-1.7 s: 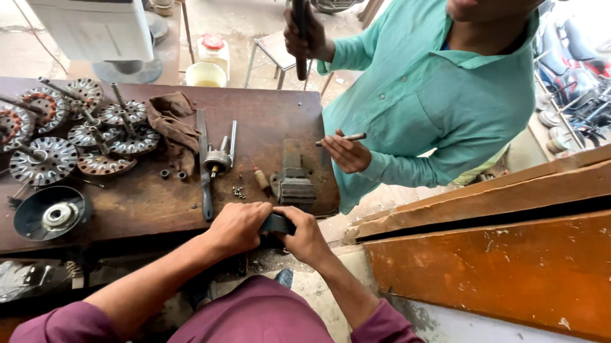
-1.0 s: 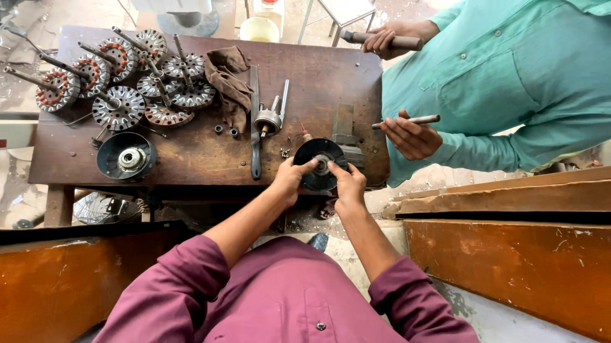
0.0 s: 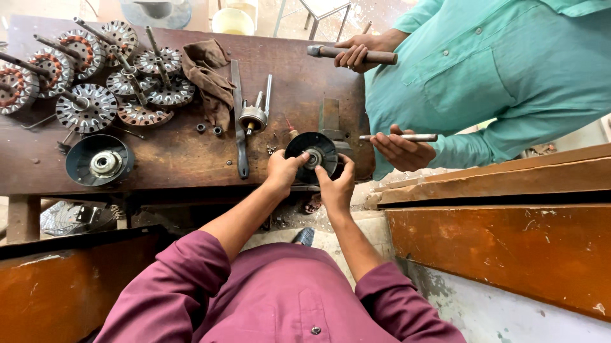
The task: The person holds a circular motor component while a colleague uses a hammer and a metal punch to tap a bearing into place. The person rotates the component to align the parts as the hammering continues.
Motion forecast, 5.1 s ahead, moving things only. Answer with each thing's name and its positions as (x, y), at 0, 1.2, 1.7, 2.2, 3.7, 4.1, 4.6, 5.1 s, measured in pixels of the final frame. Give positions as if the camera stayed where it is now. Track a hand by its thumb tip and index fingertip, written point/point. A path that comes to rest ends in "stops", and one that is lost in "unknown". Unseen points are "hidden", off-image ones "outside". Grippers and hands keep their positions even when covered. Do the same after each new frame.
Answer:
right hand: (320, 167)/(340, 156) (329, 154)/(330, 145) (334, 149)/(337, 137) (321, 165)/(325, 153) (332, 142)/(325, 142) stops

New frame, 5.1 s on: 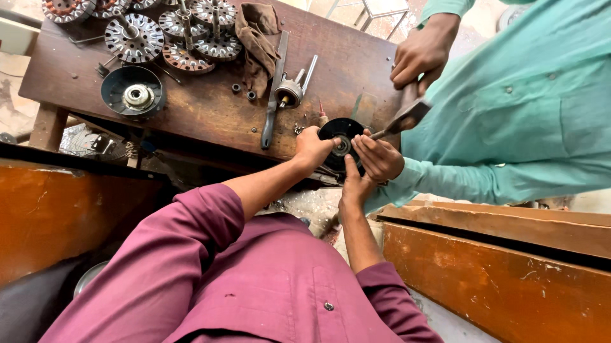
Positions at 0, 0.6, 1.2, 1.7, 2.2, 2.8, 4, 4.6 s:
black round motor housing with bearing: (341, 144) (340, 144) (340, 144) (341, 144) (343, 145) (341, 144) (331, 159) (222, 200)
left hand: (338, 140)/(326, 138) (337, 140)/(326, 139) (337, 140)/(327, 139) (338, 141)/(327, 139) (339, 141)/(327, 139) (338, 141)/(327, 139) (322, 165)/(328, 143) (214, 202)/(216, 191)
right hand: (367, 140)/(359, 138) (370, 139)/(362, 136) (368, 139)/(362, 135) (367, 139)/(360, 138) (377, 145)/(366, 148) (370, 141)/(361, 138) (348, 164)/(360, 146) (308, 131)/(309, 124)

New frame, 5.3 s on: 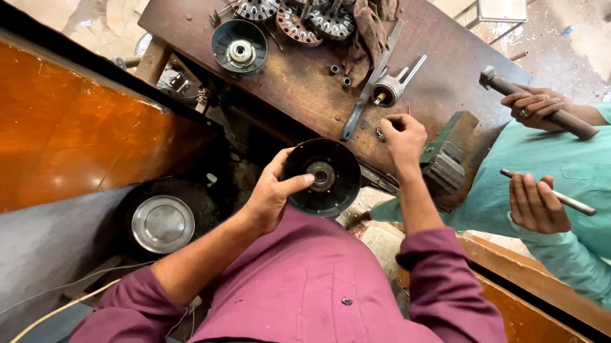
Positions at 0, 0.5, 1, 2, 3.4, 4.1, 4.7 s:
black round motor housing with bearing: (321, 177) (390, 211) (429, 220) (422, 210) (270, 139) (308, 158) (359, 193)
left hand: (312, 178)/(310, 152) (388, 204)/(392, 182) (426, 212)/(430, 190) (418, 202)/(423, 181) (265, 141)/(263, 124) (302, 159)/(305, 137) (355, 191)/(365, 168)
right hand: (384, 122)/(384, 120) (411, 214)/(409, 199) (439, 242)/(438, 225) (435, 239)/(444, 219) (375, 131)/(380, 128) (389, 126)/(385, 121) (390, 190)/(378, 175)

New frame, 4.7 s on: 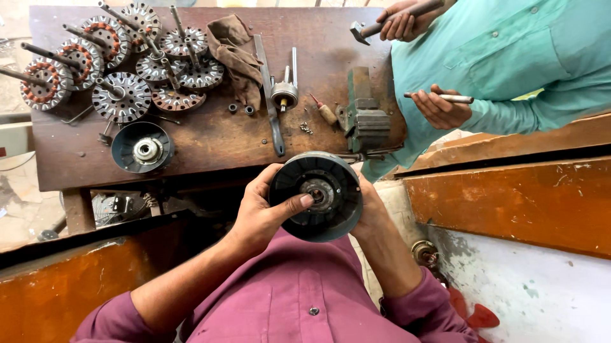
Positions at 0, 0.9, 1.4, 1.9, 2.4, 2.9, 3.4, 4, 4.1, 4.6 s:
black round motor housing with bearing: (316, 196) (324, 199) (324, 201) (324, 181) (354, 132) (346, 122) stops
left hand: (309, 200)/(305, 176) (317, 203)/(312, 179) (317, 202)/(317, 178) (320, 177)/(315, 166) (349, 128)/(346, 121) (344, 119)/(342, 112) (346, 120)/(334, 114) (347, 118)/(333, 114) (346, 119)/(333, 115) (347, 122)/(333, 119)
right hand: (338, 175)/(322, 170) (342, 179)/(326, 174) (344, 182)/(331, 175) (357, 172)/(342, 170) (381, 129)/(371, 129) (374, 122)/(367, 125) (356, 127)/(374, 119) (354, 131)/(372, 118) (354, 132)/(378, 116) (355, 133)/(376, 120)

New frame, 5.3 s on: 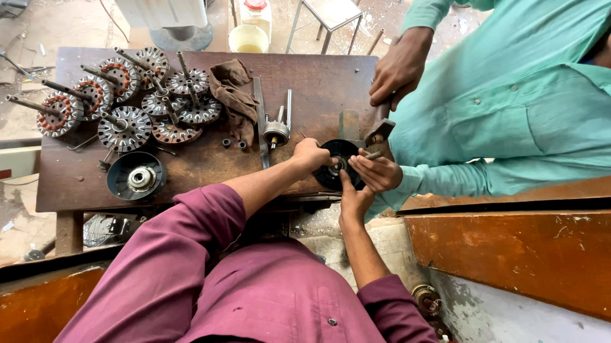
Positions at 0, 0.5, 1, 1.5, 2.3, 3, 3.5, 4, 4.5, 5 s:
black round motor housing with bearing: (337, 164) (338, 165) (337, 164) (335, 163) (383, 173) (359, 181) (342, 187) (308, 180) (312, 221) (323, 206)
left hand: (335, 161)/(322, 158) (335, 163)/(324, 159) (336, 160)/(324, 156) (333, 161)/(320, 155) (359, 183)/(345, 178) unknown
right hand: (350, 167)/(363, 157) (359, 161)/(364, 158) (346, 172)/(365, 163) (342, 171)/(363, 161) (287, 132)/(303, 118) unknown

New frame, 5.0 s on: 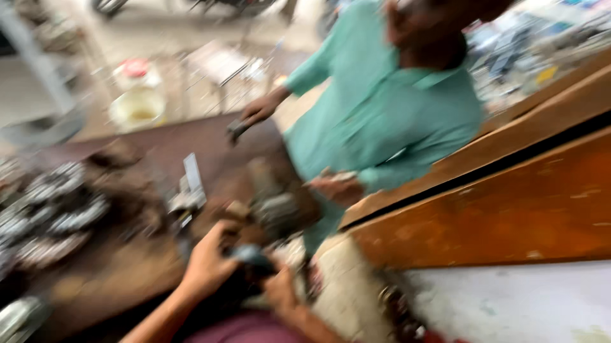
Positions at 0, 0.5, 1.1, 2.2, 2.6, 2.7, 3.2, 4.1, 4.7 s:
black round motor housing with bearing: (250, 262) (258, 268) (261, 264) (271, 224) (273, 215) (273, 216) (274, 217) (275, 217) (266, 216)
left hand: (234, 261)/(233, 231) (256, 250)/(254, 220) (263, 243)/(253, 216) (266, 216)/(268, 214) (271, 209)/(266, 207) (272, 209)/(267, 207) (273, 210)/(270, 210) (275, 210)/(267, 210) (268, 210)/(259, 211)
right hand: (244, 279)/(247, 262) (262, 271)/(264, 251) (270, 263)/(269, 247) (277, 222)/(281, 213) (276, 218)/(295, 214) (277, 220)/(295, 213) (278, 222)/(294, 207) (277, 224)/(292, 205) (272, 221)/(287, 206)

